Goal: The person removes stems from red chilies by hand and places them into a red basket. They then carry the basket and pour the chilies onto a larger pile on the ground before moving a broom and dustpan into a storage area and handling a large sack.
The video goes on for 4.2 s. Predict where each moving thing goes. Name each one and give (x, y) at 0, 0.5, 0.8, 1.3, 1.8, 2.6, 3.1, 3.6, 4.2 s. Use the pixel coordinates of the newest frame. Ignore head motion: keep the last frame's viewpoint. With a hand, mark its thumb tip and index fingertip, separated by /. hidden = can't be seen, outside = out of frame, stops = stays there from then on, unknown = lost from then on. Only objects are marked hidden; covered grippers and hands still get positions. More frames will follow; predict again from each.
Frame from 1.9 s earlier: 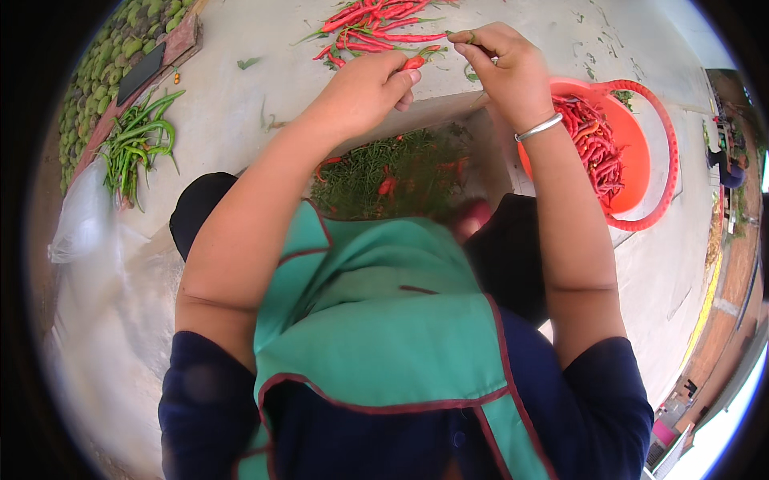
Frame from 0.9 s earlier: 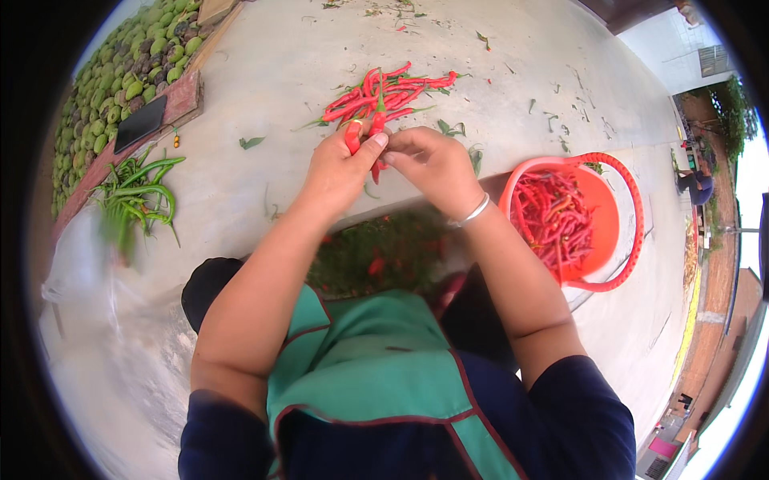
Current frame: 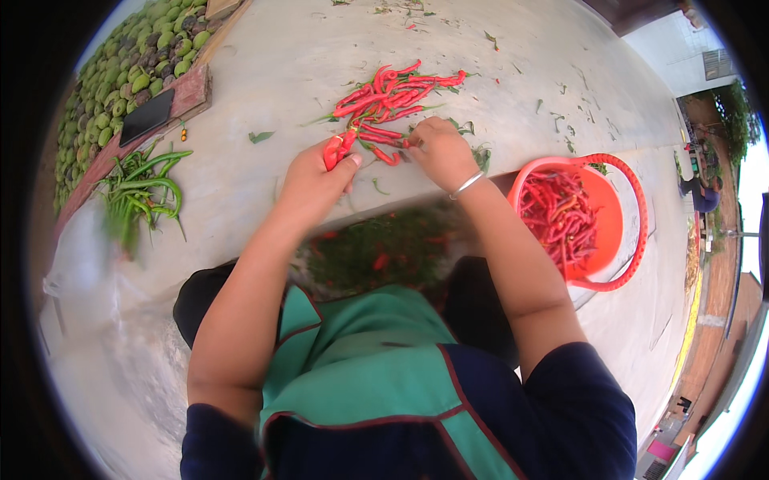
bunch of red chilies: (338, 149) (391, 181) (456, 204) hidden hidden hidden hidden hidden hidden
bunch of red chilies: hidden hidden hidden hidden (353, 158) (403, 168) (340, 152) (379, 153) (389, 170)
left hand: (362, 159)/(358, 162) (419, 154)/(414, 164) (482, 184)/(477, 188) (496, 178)/(483, 162) (357, 170)/(340, 164) (404, 163)/(407, 156) (348, 150)/(346, 156) (379, 142)/(385, 121) (410, 154)/(415, 160)
right hand: (412, 149)/(416, 141) (436, 176)/(440, 167) (486, 204)/(476, 204) (492, 250)/(485, 236) (379, 158)/(384, 149) (416, 174)/(415, 151) (422, 199)/(418, 189) (403, 151)/(406, 140) (443, 146)/(437, 128)

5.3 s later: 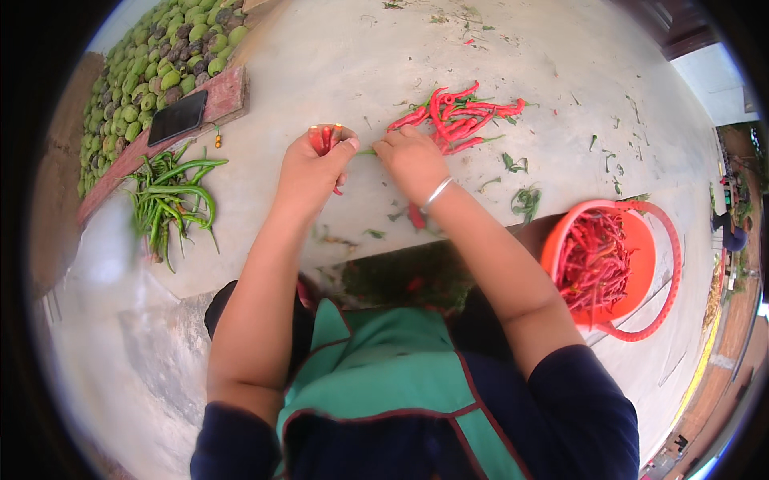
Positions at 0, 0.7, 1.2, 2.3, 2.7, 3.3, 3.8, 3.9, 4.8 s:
bunch of red chilies: (326, 144) (392, 186) (403, 211) (427, 191) (418, 224) (338, 143) (359, 139) (372, 148) (436, 224)
left hand: (354, 140)/(351, 144) (413, 182)/(403, 185) (409, 215)/(409, 201) (435, 200)/(427, 191) (429, 237)/(421, 222) (359, 142)/(346, 134) (384, 143)/(374, 130) (394, 153)/(387, 141) (451, 232)/(447, 217)
right hand: (388, 156)/(388, 150) (443, 191)/(445, 180) (426, 221)/(432, 215) (450, 189)/(451, 177) (452, 207)/(441, 197) (464, 120)/(457, 108) (462, 149)/(464, 143) (463, 153)/(462, 144) (462, 216)/(465, 204)

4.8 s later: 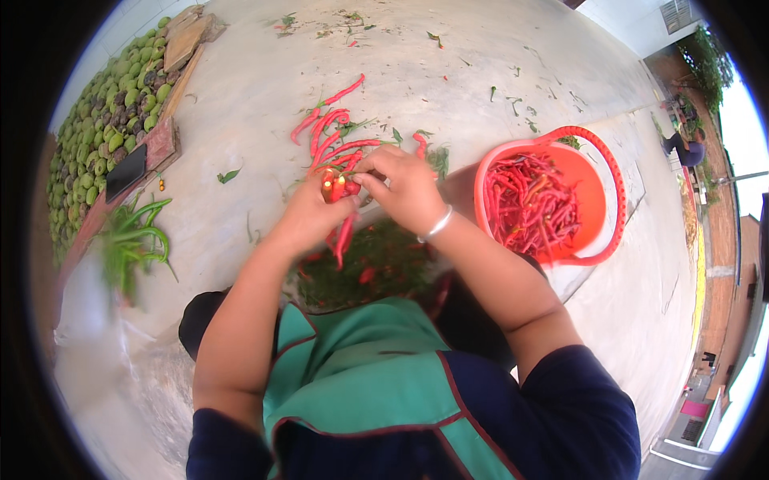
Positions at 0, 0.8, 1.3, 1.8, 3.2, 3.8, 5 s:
bunch of red chilies: (340, 194) (342, 169) (410, 197) (533, 191) hidden hidden hidden
bunch of red chilies: hidden hidden hidden hidden (330, 167) (339, 168) (331, 205)
left hand: (355, 197)/(350, 187) (356, 178)/(348, 163) (424, 204)/(422, 191) (537, 198)/(533, 190) (292, 151)/(298, 144) (330, 193)/(335, 179) (351, 200)/(356, 205)
right hand: (360, 180)/(360, 169) (387, 143)/(379, 130) (433, 179)/(428, 167) (556, 196)/(559, 191) (355, 166)/(346, 158) (366, 172)/(374, 161) (354, 175)/(355, 170)

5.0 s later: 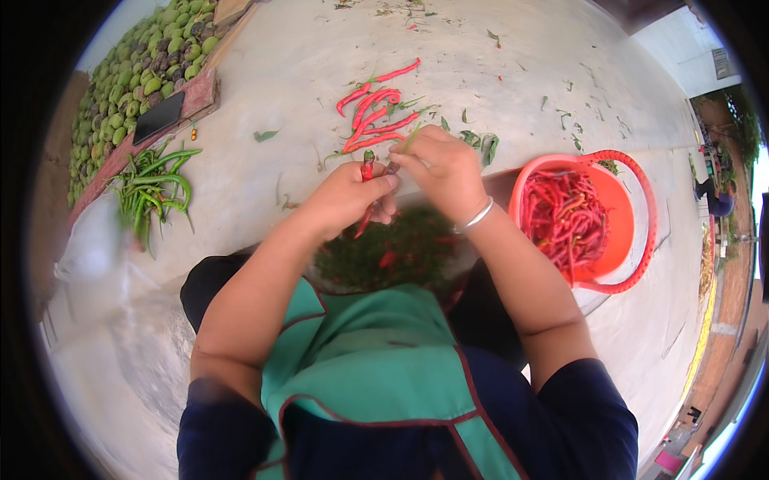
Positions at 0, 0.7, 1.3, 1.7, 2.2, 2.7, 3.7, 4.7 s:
bunch of red chilies: (369, 182) (304, 141) (370, 182) (336, 159) (302, 134) (288, 115) (359, 187) (381, 151)
left hand: (392, 181)/(395, 187) (319, 141)/(323, 136) (391, 174)/(392, 184) (358, 141)/(361, 149) (319, 111)/(321, 119) (299, 94)/(307, 103) (375, 162)/(378, 169) (402, 150)/(401, 147)
right hand: (400, 157)/(403, 151) (366, 143)/(355, 134) (401, 164)/(401, 162) (407, 167)/(403, 155) (369, 87)/(383, 83) (369, 27)/(368, 31) (424, 151)/(421, 143) (423, 136)/(412, 132)

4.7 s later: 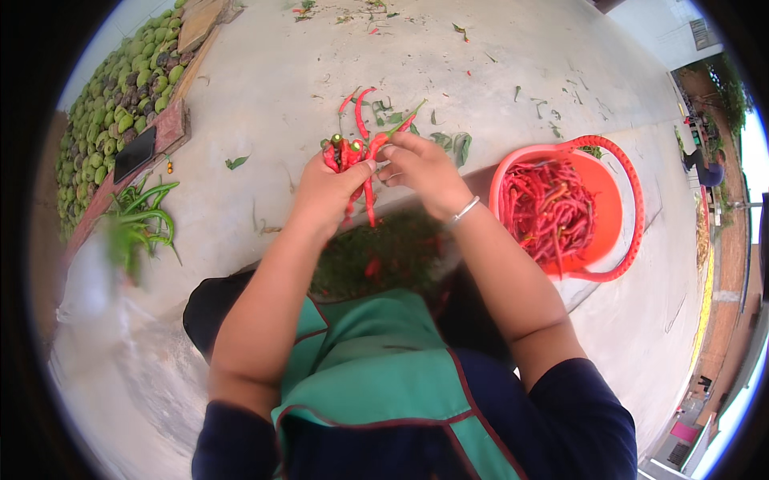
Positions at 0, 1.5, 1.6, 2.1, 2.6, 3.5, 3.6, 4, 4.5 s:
bunch of red chilies: (350, 166) (417, 175) (453, 185) hidden hidden hidden hidden hidden hidden
pair of red chilies: hidden hidden hidden (390, 123) (390, 123) (398, 151) (394, 163) (377, 231) hidden
left hand: (367, 164)/(367, 161) (438, 167)/(435, 150) (471, 181)/(471, 167) (545, 153)/(535, 149) (333, 140)/(338, 137) (390, 153)/(399, 143) (385, 169)/(394, 158) (388, 217)/(393, 228) (562, 185)/(550, 180)
right hand: (387, 147)/(377, 144) (454, 152)/(454, 149) (488, 165)/(478, 165) (552, 201)/(545, 195) (423, 124)/(432, 118) (421, 123)/(411, 121) (417, 135)/(409, 134) (397, 193)/(399, 191) (528, 266)/(529, 262)

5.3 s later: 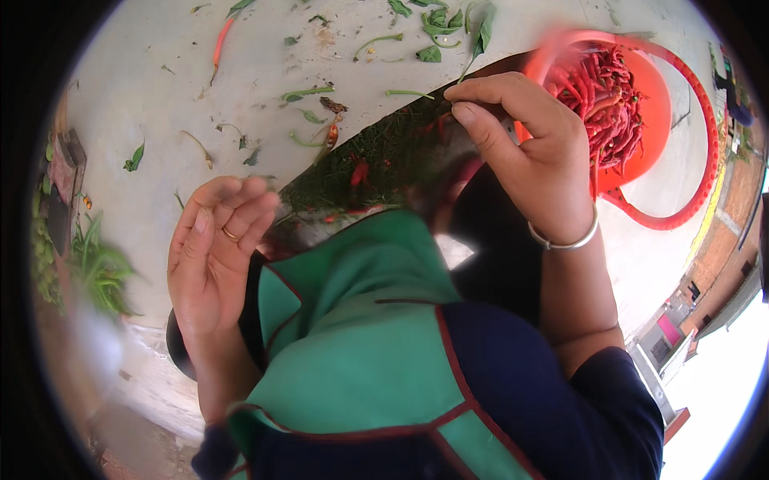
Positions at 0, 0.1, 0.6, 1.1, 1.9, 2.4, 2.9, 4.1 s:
red plastic basket: (597, 110) (597, 110) (597, 110) (608, 118) (599, 113) (605, 116) (728, 302) (705, 262)
left hand: (197, 213)/(234, 177) (188, 205)/(228, 173) (327, 307)/(341, 300) (688, 139)/(663, 117) (670, 118)/(655, 103) (674, 125)/(673, 127) unknown
right hand: (464, 112)/(466, 100) (456, 106)/(454, 98) (543, 249)/(537, 243) (657, 177)/(653, 176) (648, 183)/(649, 174) (656, 186)/(649, 177) (747, 358)/(744, 363) (733, 305)/(734, 303)

